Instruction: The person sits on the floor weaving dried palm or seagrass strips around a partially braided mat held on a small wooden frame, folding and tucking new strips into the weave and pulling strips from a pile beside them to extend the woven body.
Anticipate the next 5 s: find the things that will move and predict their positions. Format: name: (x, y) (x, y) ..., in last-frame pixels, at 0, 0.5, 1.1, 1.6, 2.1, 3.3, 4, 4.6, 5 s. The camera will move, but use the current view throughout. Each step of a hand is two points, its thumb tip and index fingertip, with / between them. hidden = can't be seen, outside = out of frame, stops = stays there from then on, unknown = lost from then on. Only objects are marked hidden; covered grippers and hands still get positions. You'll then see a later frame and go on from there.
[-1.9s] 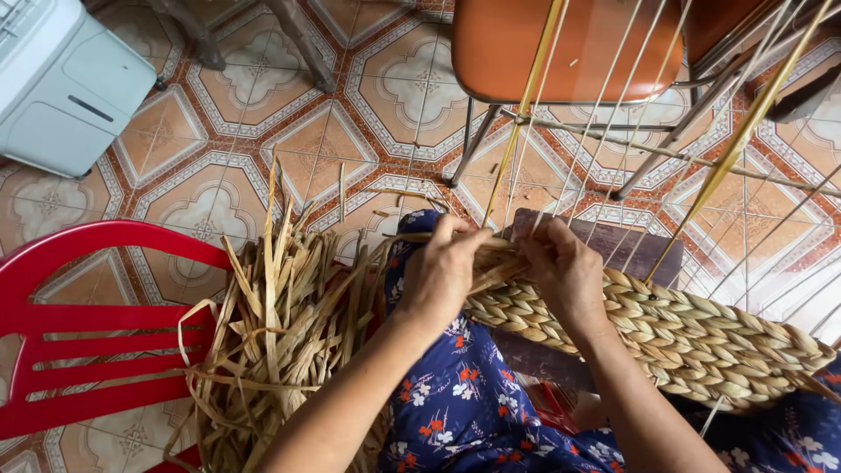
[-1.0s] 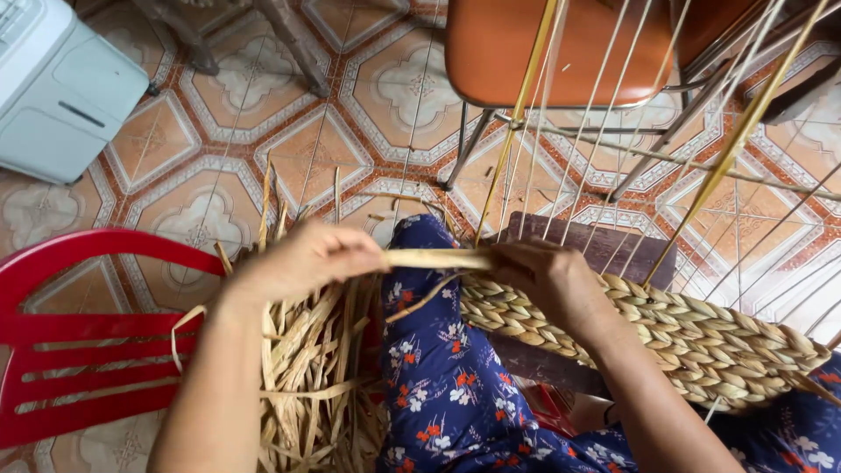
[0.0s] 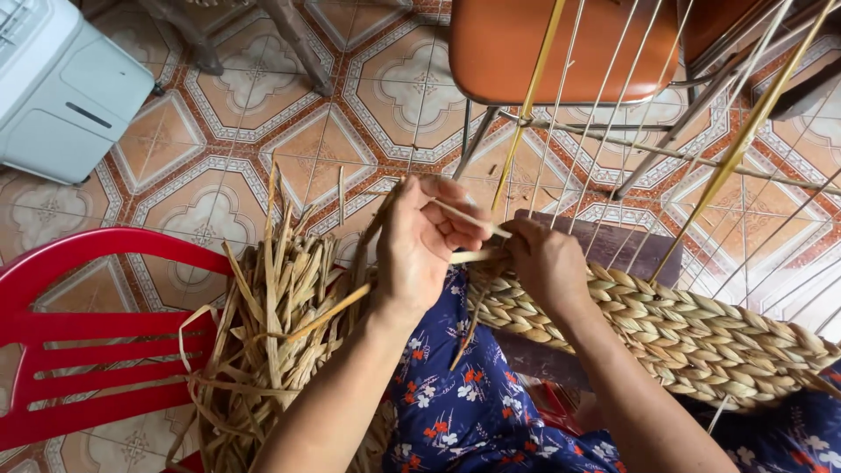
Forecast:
long dried seagrass strip: (407, 188) (397, 239) (365, 232) (554, 104) (572, 165) (414, 237) (533, 185) (528, 184) (590, 210)
short dried seagrass strip: (357, 296) (416, 278) hidden hidden hidden (371, 166) (429, 222) (393, 185) (384, 190)
left hand: (407, 181)/(455, 192) (416, 224)/(408, 220) (463, 247)/(456, 237) (474, 203)/(484, 193) (476, 229)/(483, 221) (468, 252)/(470, 251) (480, 223)/(494, 223) (485, 231)/(492, 243) (482, 230)/(496, 237)
right hand: (512, 231)/(509, 227) (508, 234)/(517, 236) (478, 256)/(481, 236) (499, 217)/(512, 221) (491, 236)/(486, 234) (448, 210)/(460, 203) (516, 227)/(520, 208) (501, 240)/(506, 217) (586, 249)/(575, 236)

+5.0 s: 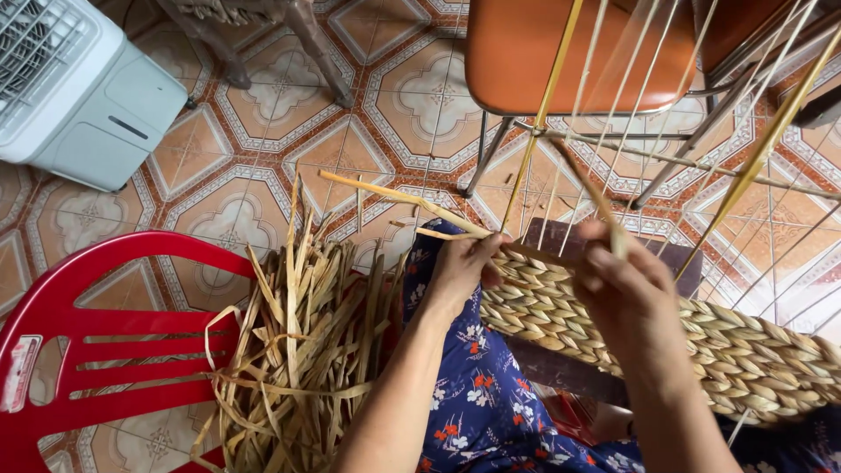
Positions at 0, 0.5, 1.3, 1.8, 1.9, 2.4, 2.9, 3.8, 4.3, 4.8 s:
long dried seagrass strip: (605, 217) (653, 243) (648, 307) (588, 234) (619, 172) (628, 294) (640, 290) (592, 309) (598, 321) (639, 322)
short dried seagrass strip: (401, 196) (414, 189) (518, 322) (514, 312) (513, 312) (520, 310) (514, 297) (621, 245) (607, 281) (653, 318)
left hand: (497, 235)/(511, 242) (503, 237)/(509, 250) (503, 246)/(516, 229) (507, 249)/(510, 239) (512, 243)/(513, 237) (531, 242)/(526, 246) (531, 240)/(529, 237) (524, 244)/(530, 238) (551, 242)/(556, 246) (543, 234)/(537, 222)
right hand: (600, 256)/(589, 242) (650, 289)/(670, 240) (518, 293)/(514, 265) (543, 243)/(542, 224) (550, 249)/(548, 247) (549, 276)/(569, 263) (505, 312)/(518, 301) (621, 225)/(599, 226) (594, 282)/(606, 269) (564, 296)/(576, 282)

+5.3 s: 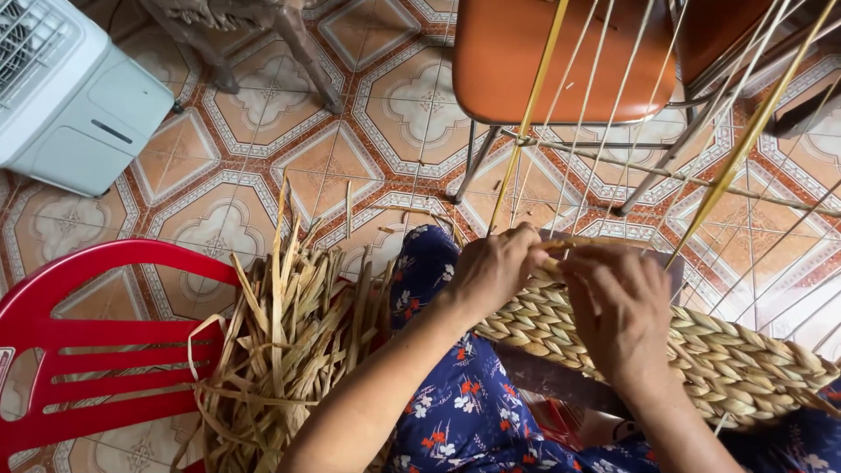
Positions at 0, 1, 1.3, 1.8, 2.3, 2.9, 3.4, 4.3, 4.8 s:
braided seagrass panel on wooden frame: (647, 347) (643, 346) (644, 346) (644, 347) (648, 348) (646, 344) (641, 337) (646, 348) (630, 337)
long dried seagrass strip: (598, 246) (588, 295) (585, 279) (580, 285) (651, 228) (592, 337) (599, 339) (621, 282) (613, 289)
short dried seagrass strip: hidden hidden (577, 303) hidden hidden (602, 292) (604, 286) (623, 335) (623, 335)
left hand: (542, 246)/(528, 252) (553, 253)/(551, 257) (523, 247)/(522, 236) (551, 272)/(555, 266) (550, 264)/(553, 247) (570, 272)/(579, 269) (556, 256)/(560, 236) (586, 279)/(597, 274) (561, 277)/(565, 246)
right hand: (566, 279)/(567, 264) (562, 284)/(575, 266) (573, 296)/(587, 277) (567, 289)/(574, 278) (581, 264)/(585, 257) (606, 295)/(622, 272) (604, 319)/(584, 291) (626, 294)/(638, 275) (632, 302)/(649, 309)

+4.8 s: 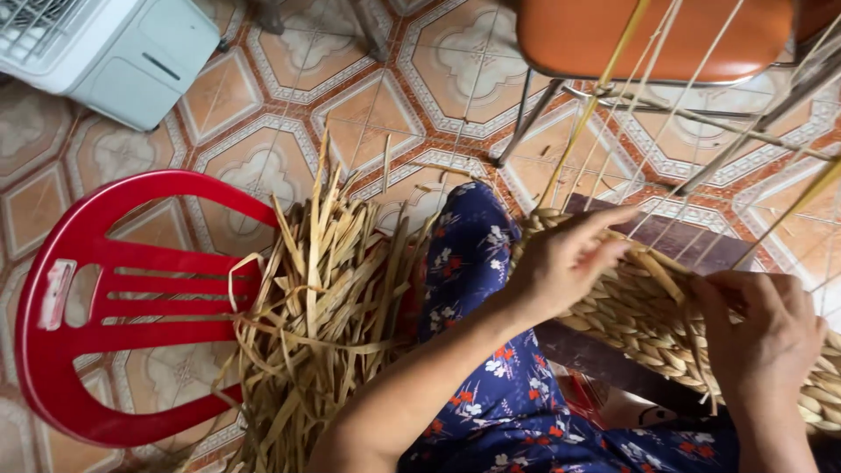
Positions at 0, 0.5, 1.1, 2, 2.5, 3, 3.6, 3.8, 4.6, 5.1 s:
braided seagrass panel on wooden frame: (690, 322) (670, 320) (690, 326) (690, 326) (729, 326) (727, 321) (733, 318) (722, 321) stops
long pale dried seagrass strip: hidden (333, 274) (376, 254) outside (824, 357) (835, 333) outside outside (839, 367) outside
left hand: (622, 250)/(632, 216) (359, 273)/(354, 268) (382, 230)/(391, 231) (517, 258)/(523, 251) (655, 241)/(651, 235) (645, 247)/(641, 240) (676, 258)/(670, 249) (656, 244)/(650, 238) (686, 244)/(689, 243) (689, 239)/(686, 222)
right hand: (698, 285)/(717, 295) (700, 293)/(715, 298) (677, 282)/(683, 274) outside/(835, 345) (695, 281)/(701, 266) (648, 254)/(668, 240) (730, 264)/(741, 250) (698, 261)/(707, 238) (738, 297)/(749, 292) (703, 311)/(701, 273)

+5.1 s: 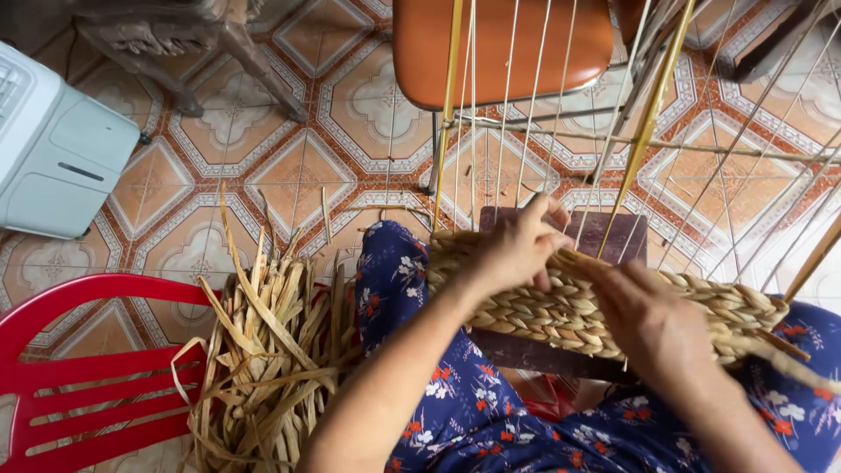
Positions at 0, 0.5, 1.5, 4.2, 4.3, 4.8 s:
braided seagrass panel on wooden frame: (599, 302) (603, 302) (598, 301) (576, 311) stops
long pale dried seagrass strip: (703, 328) (706, 256) (681, 355) (712, 368) stops
pale seagrass strip with bent tip: hidden hidden hidden (222, 287) (219, 305) (687, 287)
left hand: (565, 233)/(561, 218) (566, 251)/(560, 242) (565, 230)/(571, 227) (240, 288)/(246, 288) (220, 304)/(230, 296) (502, 382)/(516, 373)
right hand: (590, 294)/(579, 261) (598, 258)/(596, 243) (628, 280)/(631, 268) (627, 343)/(615, 330) (555, 363)/(541, 349) (720, 297)/(703, 293)

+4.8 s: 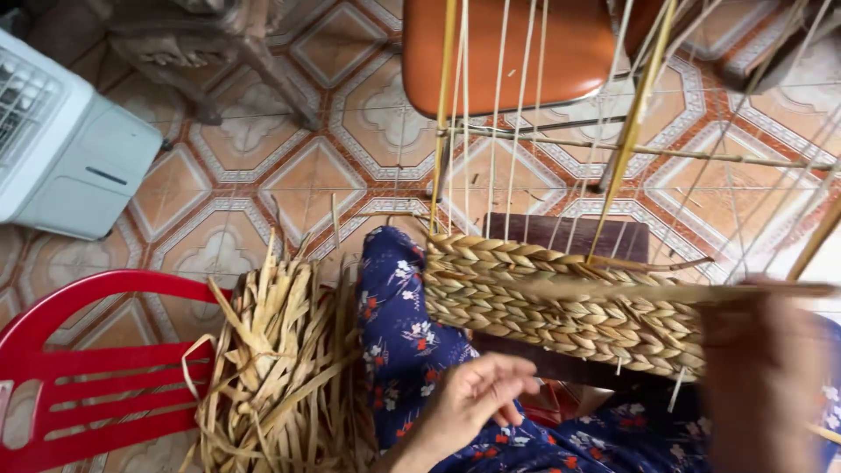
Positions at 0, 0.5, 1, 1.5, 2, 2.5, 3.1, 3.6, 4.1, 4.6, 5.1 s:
braided seagrass panel on wooden frame: (581, 309) (603, 317) (605, 313) (599, 313) (601, 309) (600, 307) (601, 312) (596, 315) (598, 309) (599, 312) (597, 319)
long pale dried seagrass strip: (690, 355) (690, 355) (690, 355) (690, 355) (743, 382) (775, 285) (756, 335) (806, 296) (810, 350) (801, 349) (808, 366)
pale seagrass strip with bent tip: (696, 292) (721, 309) (747, 326) (739, 328) (753, 321) (758, 344) (734, 257) (696, 378) (702, 378) (747, 388) (785, 261)
left hand: (508, 374)/(523, 367) (594, 268)/(593, 254) (587, 250)/(587, 257) (579, 244)/(566, 268) (590, 260)/(595, 249) (609, 262)/(610, 268) (604, 270)/(608, 260) (607, 259)/(615, 268) (633, 275)/(639, 266) (628, 261)/(625, 258) (615, 269)/(613, 262)
right hand: (730, 302)/(713, 298) (785, 362)/(793, 334) (625, 269)/(633, 256) (608, 264)/(611, 255) (606, 305)/(619, 276) (642, 298)/(640, 280) (657, 268)/(653, 260) (725, 314)/(711, 306) (677, 305)/(689, 290) (651, 323)/(654, 306) (652, 276)/(651, 257)

